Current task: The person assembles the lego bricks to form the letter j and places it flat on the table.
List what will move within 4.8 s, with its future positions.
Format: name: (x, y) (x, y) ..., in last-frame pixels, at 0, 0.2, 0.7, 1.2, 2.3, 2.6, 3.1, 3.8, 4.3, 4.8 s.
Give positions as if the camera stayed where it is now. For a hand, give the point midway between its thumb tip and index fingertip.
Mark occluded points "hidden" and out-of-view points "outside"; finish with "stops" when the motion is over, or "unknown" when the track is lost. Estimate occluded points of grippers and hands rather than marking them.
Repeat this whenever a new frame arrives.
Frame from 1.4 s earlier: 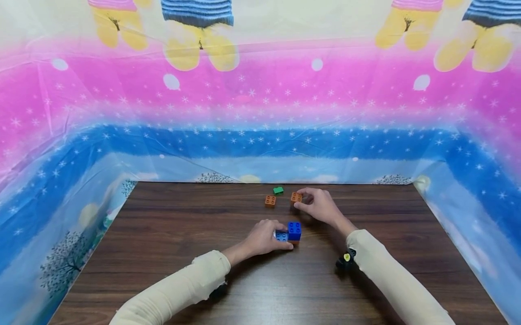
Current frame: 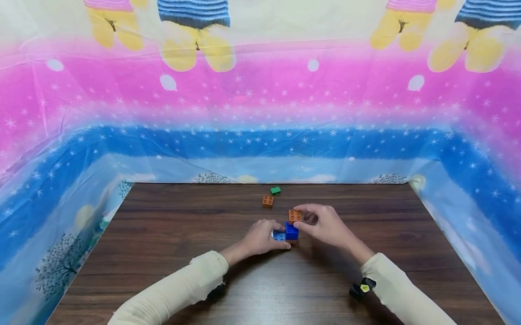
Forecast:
right hand: (288, 213) (288, 216) (286, 220) (286, 221) (285, 222) (285, 221) (289, 212) (286, 204) (278, 201) (270, 199)

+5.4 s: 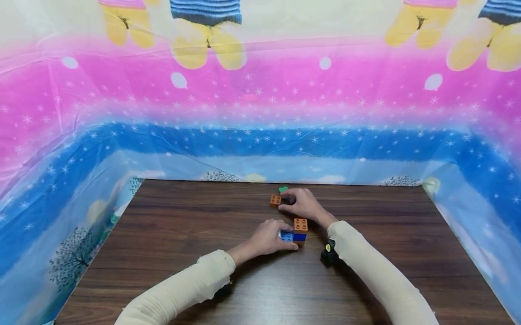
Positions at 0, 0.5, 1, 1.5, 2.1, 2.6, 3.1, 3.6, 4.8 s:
orange square lego brick: (275, 200) (275, 200) (277, 201) (283, 199) (289, 197) (294, 200) (299, 203) (300, 211) (301, 220)
right hand: (274, 199) (271, 199) (272, 199) (277, 197) (283, 195) (287, 198) (292, 202) (293, 209) (296, 218)

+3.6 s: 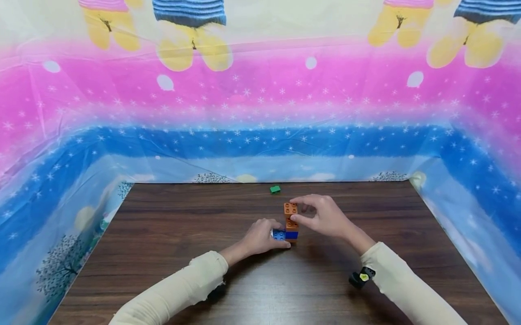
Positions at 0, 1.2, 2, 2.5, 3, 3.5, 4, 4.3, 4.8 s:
left hand: (282, 232) (282, 232) (282, 232) (282, 232) (283, 233) (282, 234) (268, 233) (263, 233) (262, 228)
right hand: (284, 207) (287, 216) (286, 216) (286, 217) (285, 218) (286, 220) (287, 220) (287, 220) (286, 213)

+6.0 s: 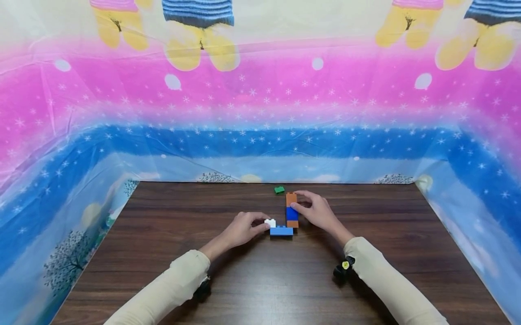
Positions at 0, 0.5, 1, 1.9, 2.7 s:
right hand: (285, 196) (285, 200) (285, 201) (276, 186) (278, 189)

